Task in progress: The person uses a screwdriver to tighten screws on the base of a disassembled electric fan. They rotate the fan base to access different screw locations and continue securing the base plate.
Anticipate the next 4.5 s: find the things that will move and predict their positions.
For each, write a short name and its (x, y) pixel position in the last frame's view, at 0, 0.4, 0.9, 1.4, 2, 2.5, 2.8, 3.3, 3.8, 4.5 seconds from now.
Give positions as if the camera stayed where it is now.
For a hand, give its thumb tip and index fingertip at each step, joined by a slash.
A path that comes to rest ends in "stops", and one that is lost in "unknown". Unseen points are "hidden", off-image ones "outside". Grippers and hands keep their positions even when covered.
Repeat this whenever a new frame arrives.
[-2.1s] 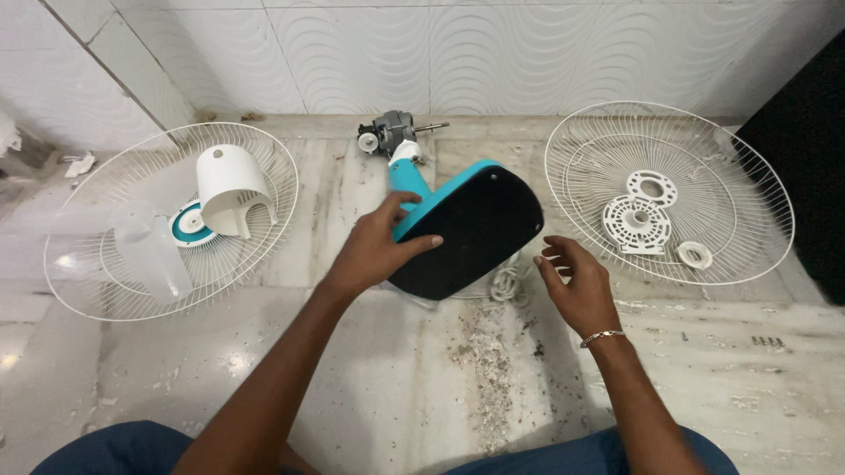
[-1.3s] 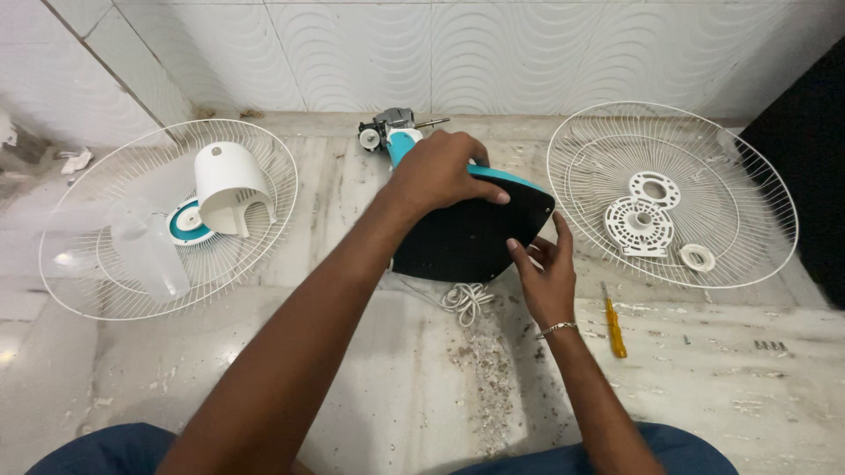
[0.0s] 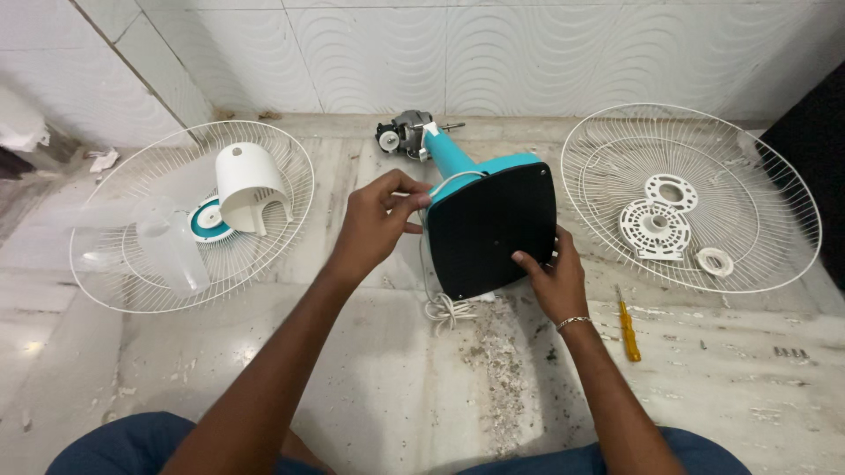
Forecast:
teal fan body with black base: (483, 215) (470, 222) (471, 223) (466, 206) (478, 194) (478, 194) (478, 194) (478, 194) (465, 207) (476, 218)
small metal screw: (701, 344) (701, 344) (701, 344) hidden hidden hidden hidden hidden hidden (435, 222)
left hand: (424, 195)/(425, 195) (424, 177)/(421, 177) (444, 216)/(436, 179) (441, 200)/(423, 153) (574, 246)/(573, 217) (533, 275)/(530, 255) (484, 272)/(483, 251) (410, 225)/(399, 195) (435, 226)/(412, 172) (438, 248)/(429, 185)
right hand: (515, 254)/(548, 224) (502, 263)/(532, 246) (539, 264)/(567, 234) (666, 259)/(696, 243) (730, 320)/(736, 318) (717, 343)/(716, 343) (669, 302)/(680, 301) (593, 265)/(599, 262) (543, 214)/(548, 207) (443, 234)/(451, 216)

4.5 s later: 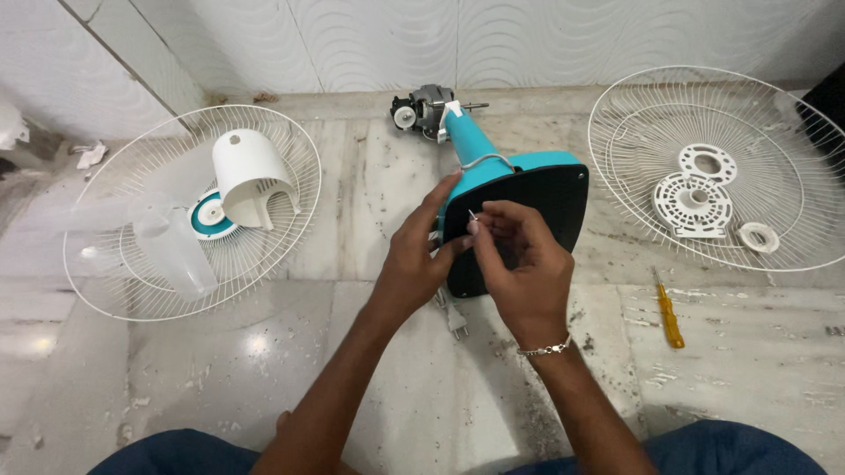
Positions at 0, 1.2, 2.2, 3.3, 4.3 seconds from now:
yellow screwdriver: (667, 311) (667, 311) (667, 311) (667, 311) (635, 285)
small metal screw: (471, 215) (440, 218) (435, 219) (420, 217) (420, 217)
left hand: (467, 241)/(455, 172) (455, 248)/(452, 181) (453, 248)/(448, 179) (469, 249)/(447, 179) (466, 252)/(441, 188)
right hand: (476, 226)/(484, 205) (453, 226)/(459, 216) (448, 224)/(457, 219) (661, 268)/(675, 269) (627, 301)/(640, 289)

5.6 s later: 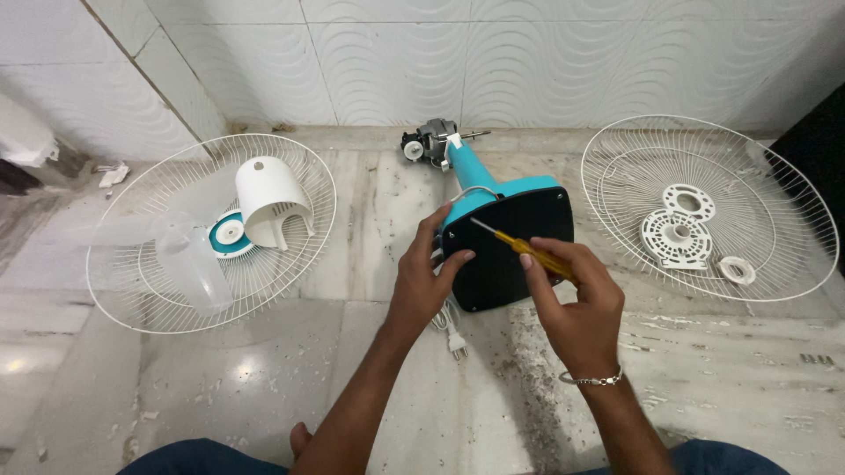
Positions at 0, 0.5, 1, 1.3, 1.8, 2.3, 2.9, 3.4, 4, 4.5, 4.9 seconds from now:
yellow screwdriver: (523, 248) (499, 281) (509, 267) (498, 272) (520, 267) (557, 253) (616, 247) (591, 261) (605, 262) (634, 256) (619, 247)
left hand: (472, 252)/(449, 203) (470, 251)/(449, 203) (469, 250)/(448, 203) (468, 250)/(447, 203) (467, 251)/(445, 201) (466, 250)/(428, 192) (556, 398)/(535, 377) (513, 357)/(505, 331) (507, 349)/(516, 310) (569, 448)/(612, 403) (489, 269)/(467, 192)
right hand: (529, 260)/(537, 239) (493, 290)/(498, 270) (505, 278)/(510, 257) (490, 279)/(495, 258) (512, 272)/(519, 251) (551, 260)/(557, 243) (611, 251)/(615, 240) (582, 262)/(582, 251) (593, 263)/(591, 251) (620, 254)/(618, 240) (604, 248)/(602, 235)

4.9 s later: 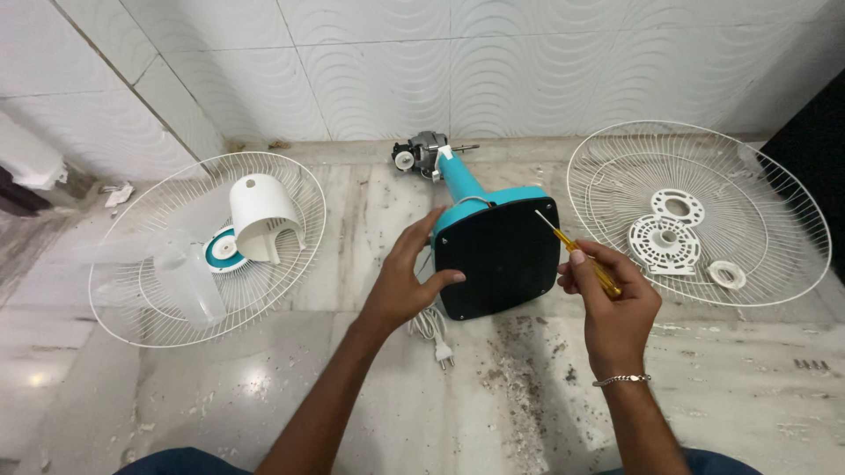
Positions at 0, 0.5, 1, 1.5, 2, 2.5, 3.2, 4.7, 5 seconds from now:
yellow screwdriver: (581, 255) (506, 260) (471, 276) (468, 277) (466, 276) (473, 273) (467, 283) (463, 280) (458, 272)
left hand: (467, 279)/(442, 205) (453, 270)/(443, 212) (448, 263)/(434, 214) (449, 263)/(434, 213) (449, 264)/(437, 215) (448, 263)/(441, 212) (435, 276)/(439, 222) (430, 270)/(434, 211) (430, 271)/(431, 213)
right hand: (576, 256)/(576, 243) (503, 269)/(508, 247) (466, 282)/(469, 265) (463, 284)/(467, 267) (462, 285)/(467, 266) (464, 272)/(469, 275) (461, 289)/(467, 272) (451, 278)/(464, 274) (465, 271)/(462, 277)

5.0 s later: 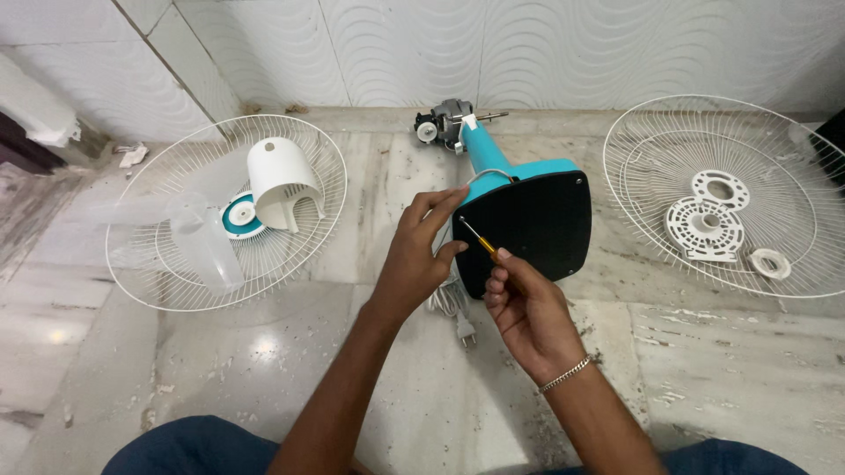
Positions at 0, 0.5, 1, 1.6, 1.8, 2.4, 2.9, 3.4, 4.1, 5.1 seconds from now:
yellow screwdriver: (494, 252) (520, 255) (506, 257) (506, 256) (504, 255) (508, 248) (518, 254) (500, 243) (499, 248) (506, 256)
right hand: (503, 251)/(498, 257) (511, 258)/(521, 236) (499, 267)/(502, 244) (500, 265)/(504, 245) (496, 265)/(500, 245) (522, 244)/(516, 250) (507, 256)/(515, 233) (505, 264)/(503, 244) (508, 250)/(504, 252) (499, 262)/(505, 241)

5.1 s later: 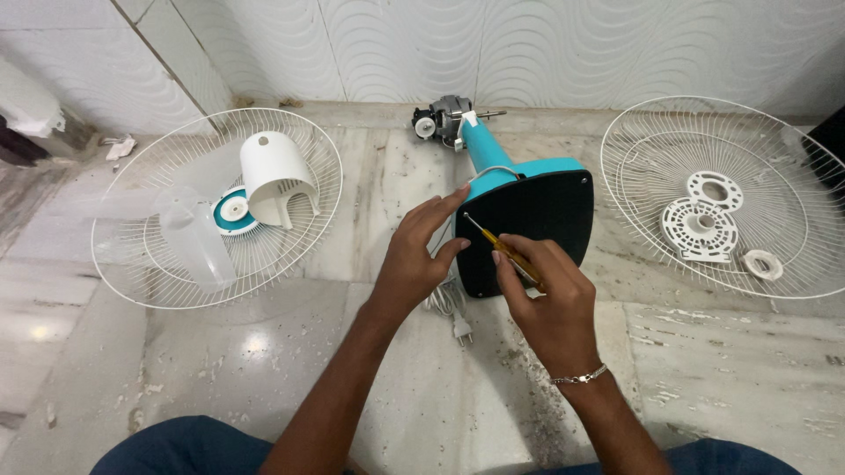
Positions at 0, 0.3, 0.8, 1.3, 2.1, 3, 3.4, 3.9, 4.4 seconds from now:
yellow screwdriver: (504, 252) (494, 250) (498, 244) (507, 252) (504, 251) (495, 242) (519, 238) (502, 254) (502, 253)
right hand: (498, 258)/(503, 237) (487, 261)/(495, 242) (514, 241)/(503, 245) (499, 254)/(505, 231) (498, 257)/(499, 236) (508, 237)/(498, 251) (516, 238)/(519, 227) (491, 254)/(499, 238) (493, 253)/(501, 238)

